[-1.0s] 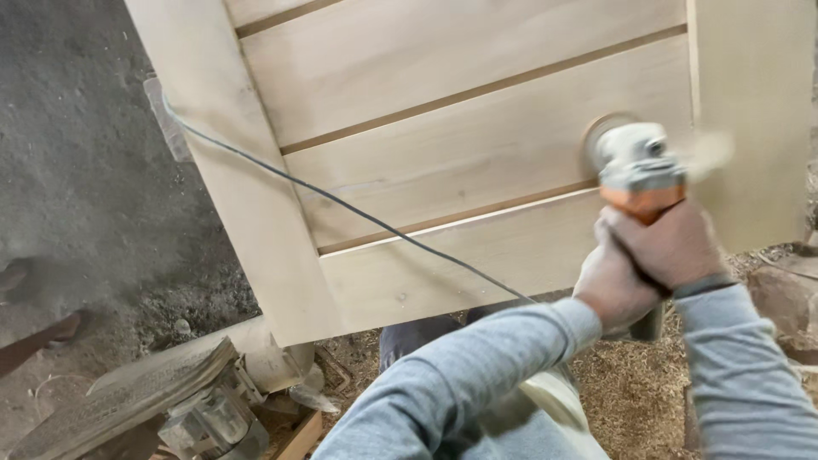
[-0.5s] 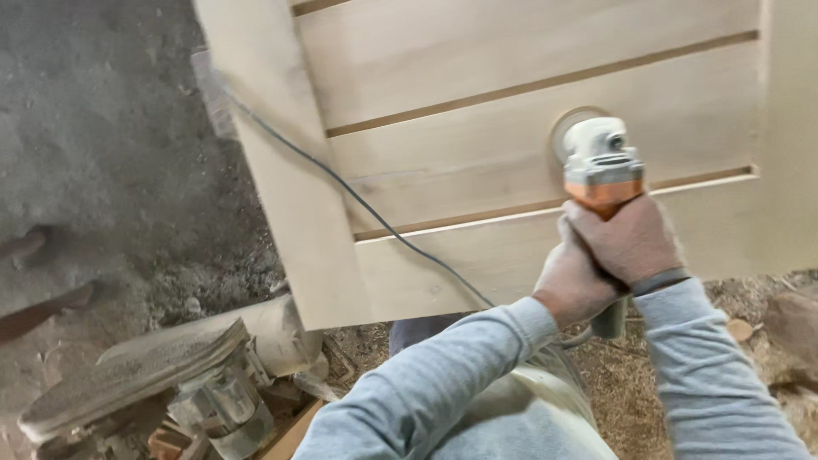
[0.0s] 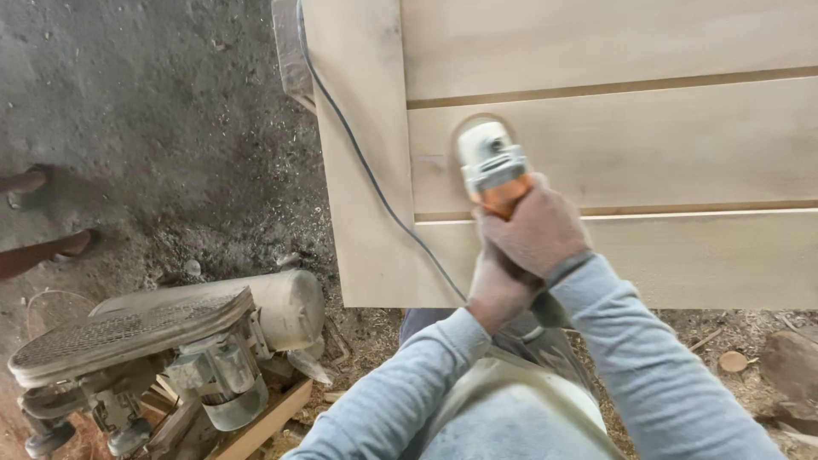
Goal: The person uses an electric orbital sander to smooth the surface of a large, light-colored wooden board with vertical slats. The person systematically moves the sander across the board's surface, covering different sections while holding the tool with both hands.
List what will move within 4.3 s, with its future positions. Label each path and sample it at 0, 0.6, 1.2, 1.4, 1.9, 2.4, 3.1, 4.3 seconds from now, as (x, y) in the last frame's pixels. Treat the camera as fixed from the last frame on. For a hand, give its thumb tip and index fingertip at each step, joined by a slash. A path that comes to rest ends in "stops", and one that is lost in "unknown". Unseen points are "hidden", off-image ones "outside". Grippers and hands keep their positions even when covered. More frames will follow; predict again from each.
orange and grey corded electric sander: (500, 187) (578, 205) (758, 204) (749, 179) (546, 148) (463, 164) (681, 155) (792, 178)
left hand: (553, 269)/(523, 225) (632, 290)/(627, 259) (765, 303)/(703, 241) (750, 281)/(691, 219) (589, 244)/(546, 187) (526, 242)/(494, 200) (733, 249)/(676, 193) (795, 279)/(736, 216)
right hand: (480, 214)/(521, 195) (561, 231)/(602, 210) (719, 217)/(740, 213) (711, 189)/(723, 191) (517, 172)/(556, 162) (449, 189)/(494, 172) (653, 176)/(699, 171) (754, 190)/(761, 189)

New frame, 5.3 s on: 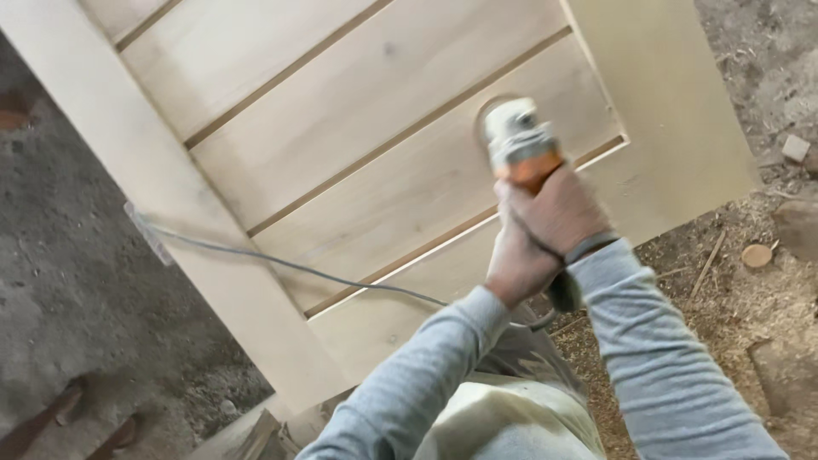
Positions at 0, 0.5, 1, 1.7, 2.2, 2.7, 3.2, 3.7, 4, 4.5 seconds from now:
orange and grey corded electric sander: (528, 164) (581, 138) (579, 173) (449, 226) (472, 214) (583, 164) (571, 182) (507, 222) (466, 244) (372, 285)
left hand: (578, 246)/(521, 195) (616, 229)/(563, 181) (603, 267)/(559, 212) (505, 295)/(492, 268) (546, 281)/(534, 255) (622, 258)/(578, 206) (605, 274)/(560, 218) (554, 302)/(503, 248) (517, 319)/(472, 267) (445, 341)/(427, 312)
right hand: (501, 187)/(530, 173) (556, 158)/(578, 162) (551, 191)/(582, 191) (436, 253)/(471, 231) (470, 247)/(499, 222) (559, 189)/(588, 189) (547, 204)/(576, 204) (482, 245)/(521, 230) (443, 270)/(483, 251) (365, 318)/(393, 297)

